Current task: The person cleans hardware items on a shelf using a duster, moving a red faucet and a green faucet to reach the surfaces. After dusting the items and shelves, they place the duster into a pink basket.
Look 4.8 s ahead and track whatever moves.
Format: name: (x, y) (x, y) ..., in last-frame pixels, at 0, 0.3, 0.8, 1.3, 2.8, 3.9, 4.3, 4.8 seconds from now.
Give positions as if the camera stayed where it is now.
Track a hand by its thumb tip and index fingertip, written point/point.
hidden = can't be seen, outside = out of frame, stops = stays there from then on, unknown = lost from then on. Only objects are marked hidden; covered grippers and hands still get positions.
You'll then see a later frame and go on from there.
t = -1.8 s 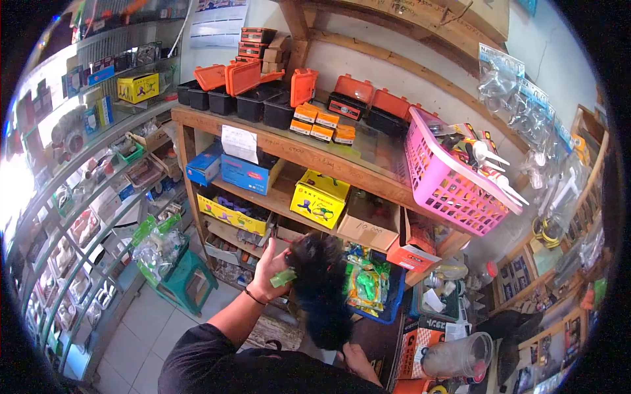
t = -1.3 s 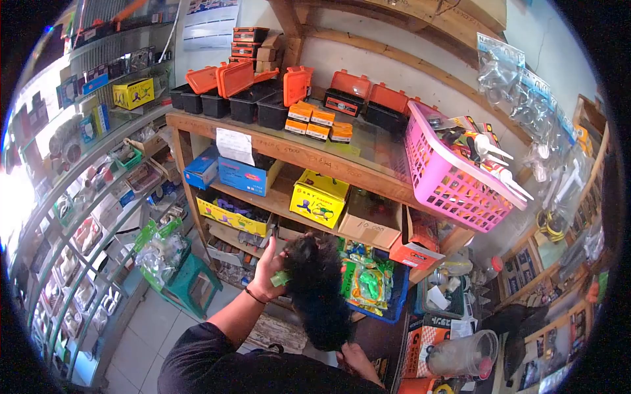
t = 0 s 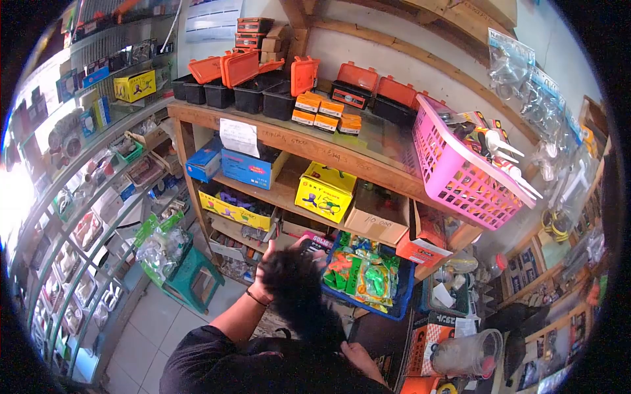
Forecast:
black feather duster with pink handle: (304, 300) (311, 295) (297, 294) (292, 282) (332, 269) (324, 193) stops
green plastic faucet with black handle: hidden (272, 275) (250, 275) (240, 258) (283, 265) (234, 287) (309, 262) (360, 240)
left hand: (271, 238)/(308, 239) (265, 234)/(298, 238) (242, 239)/(271, 242) (230, 225)/(262, 226) (261, 241)/(291, 235) (235, 285)/(251, 269) (311, 263)/(335, 261) (356, 237)/(360, 235)
right hand: (342, 341)/(344, 357) (341, 338)/(340, 358) (321, 339)/(321, 360) (317, 328)/(316, 349) (352, 313)/(352, 333) (316, 235)/(322, 225) (365, 242)/(368, 231) (367, 243)/(375, 231)

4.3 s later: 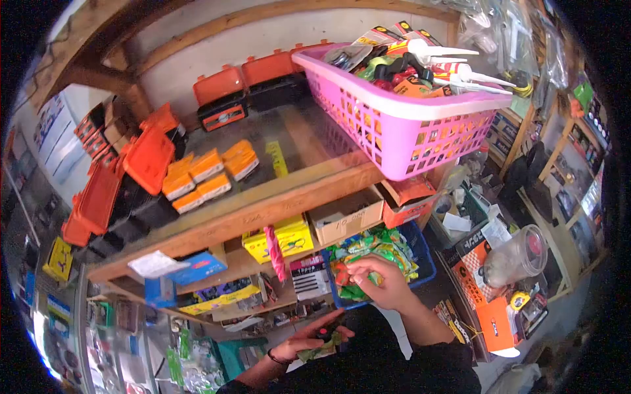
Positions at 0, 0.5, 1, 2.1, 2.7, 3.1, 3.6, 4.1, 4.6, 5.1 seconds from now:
green plastic faucet with black handle: (321, 345) (350, 275) (383, 237) (353, 214) (352, 220) (366, 215) hidden hidden hidden hidden
red plastic faucet with black handle: hidden hidden hidden hidden hidden hidden (386, 92) (386, 92) (380, 89) (360, 83)
brown cardboard box marked 10.000: (346, 217) (346, 217) (346, 217) (345, 225) (345, 229) (352, 221) (360, 223) stops
left hand: (323, 344)/(342, 310) (343, 268)/(343, 254) (350, 229)/(350, 206) (337, 252)/(346, 239) (334, 253)/(347, 239) (335, 244)/(347, 229) (359, 292)/(354, 271) (354, 217)/(365, 219) (395, 62)/(407, 44) (364, 52)/(368, 28)
right hand: (358, 280)/(352, 267) (359, 272)/(358, 253) (394, 242)/(394, 229) (350, 201)/(344, 189) (349, 206)/(343, 197) (386, 232)/(387, 224) (449, 171)/(454, 157) (477, 49)/(479, 37) (430, 45)/(426, 39) (434, 26)/(433, 23)

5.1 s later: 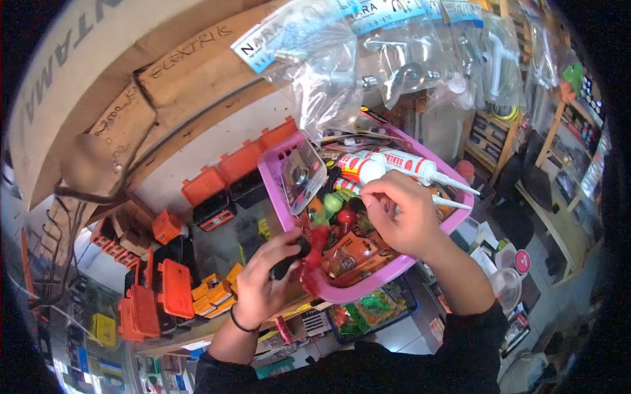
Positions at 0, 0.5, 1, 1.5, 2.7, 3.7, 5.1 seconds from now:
black feather duster with pink handle: (283, 329) (283, 329) (283, 329) (283, 329) outside (390, 393) (384, 376)
red plastic faucet with black handle: (308, 259) (291, 352) (295, 357) (277, 373) outside (371, 377) (368, 363)
left hand: (300, 263)/(298, 249) (285, 357)/(269, 343) (295, 368)/(303, 348) (254, 373)/(274, 367) outside outside/(372, 379) (335, 372)/(362, 358)
right hand: (372, 200)/(371, 196) (333, 355)/(327, 336) (308, 358)/(298, 352) (315, 335)/(314, 344) outside outside (427, 384)/(432, 386)

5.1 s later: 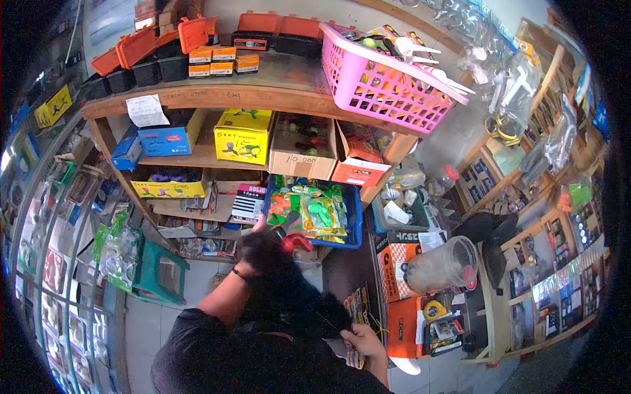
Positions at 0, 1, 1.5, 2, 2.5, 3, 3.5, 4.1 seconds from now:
black feather duster with pink handle: (294, 291) (325, 267) (306, 268) (305, 260) (296, 263) (286, 266) (283, 273) (307, 250)
red plastic faucet with black handle: (294, 241) (271, 248) (264, 247) (259, 248) (254, 247) (266, 239) (278, 230) (256, 242)
left hand: (259, 209)/(299, 214) (249, 216)/(285, 220) (238, 213)/(278, 219) (232, 215)/(271, 220) (230, 214)/(271, 219) (235, 213)/(274, 218) (231, 211)/(272, 212) (227, 211)/(268, 215)
right hand: (341, 332)/(346, 340) (345, 326)/(348, 336) (333, 320)/(337, 331) (329, 318)/(334, 329) (329, 315)/(336, 325) (332, 315)/(335, 324) (337, 312)/(342, 320) (335, 310)/(340, 320)

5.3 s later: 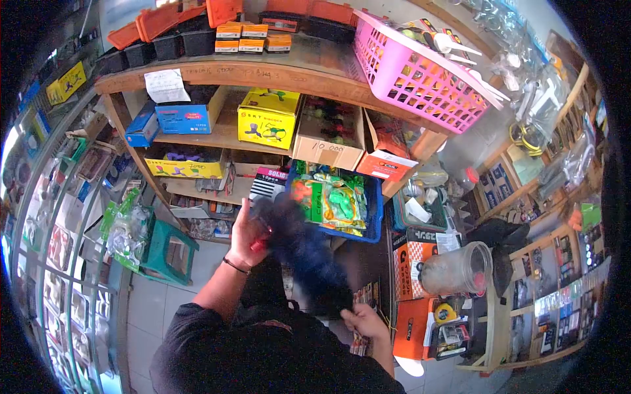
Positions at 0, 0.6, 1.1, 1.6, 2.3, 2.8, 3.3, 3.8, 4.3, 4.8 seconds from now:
black feather duster with pink handle: (309, 259) (293, 277) (303, 278) (301, 274) (331, 250) (297, 271) (291, 280) (302, 270) (319, 255) (302, 256)
red plastic faucet with black handle: (261, 239) (292, 223) (298, 226) (297, 227) (284, 238) (290, 234) (296, 229) (281, 231) (265, 232) (253, 238)
left hand: (240, 197)/(280, 198) (248, 197)/(295, 204) (254, 198)/(297, 205) (257, 199)/(303, 209) (265, 203)/(300, 210) (265, 210)/(289, 206) (281, 224)/(295, 216) (258, 214)/(285, 209) (242, 206)/(279, 208) (242, 202)/(279, 206)
right hand: (342, 309)/(346, 318) (347, 317)/(350, 325) (351, 321)/(356, 328) (347, 319)/(351, 328) (360, 307)/(363, 317) (345, 319)/(349, 328) (342, 322)/(348, 331) (333, 325)/(343, 333) (336, 318)/(341, 327) (334, 313)/(341, 323)

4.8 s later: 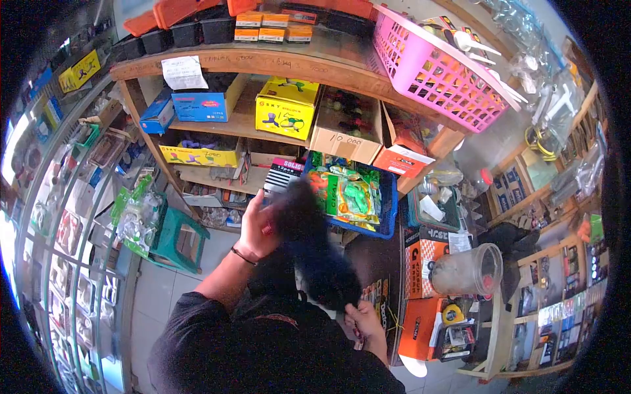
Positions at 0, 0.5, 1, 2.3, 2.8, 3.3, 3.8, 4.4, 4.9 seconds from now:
black feather duster with pink handle: (315, 248) (297, 268) (295, 263) (308, 247) (304, 239) (293, 241) (232, 241) (201, 253) (198, 260)
red plastic faucet with black handle: (267, 227) (307, 211) (302, 203) hidden (272, 225) (255, 228) hidden hidden (140, 210)
left hand: (259, 190)/(296, 195) (269, 185)/(312, 195) (263, 179)/(306, 186) (275, 184)/(309, 192) (253, 195)/(282, 198) (238, 197)/(269, 198) (174, 173)/(209, 174) (114, 217)/(139, 200) (112, 208)/(139, 194)
right hand: (344, 307)/(350, 318) (346, 310)/(348, 320) (345, 300)/(350, 308) (347, 290)/(353, 299) (341, 284)/(343, 295) (327, 288)/(332, 297) (277, 279)/(293, 291) (250, 277)/(274, 278) (254, 273)/(273, 275)

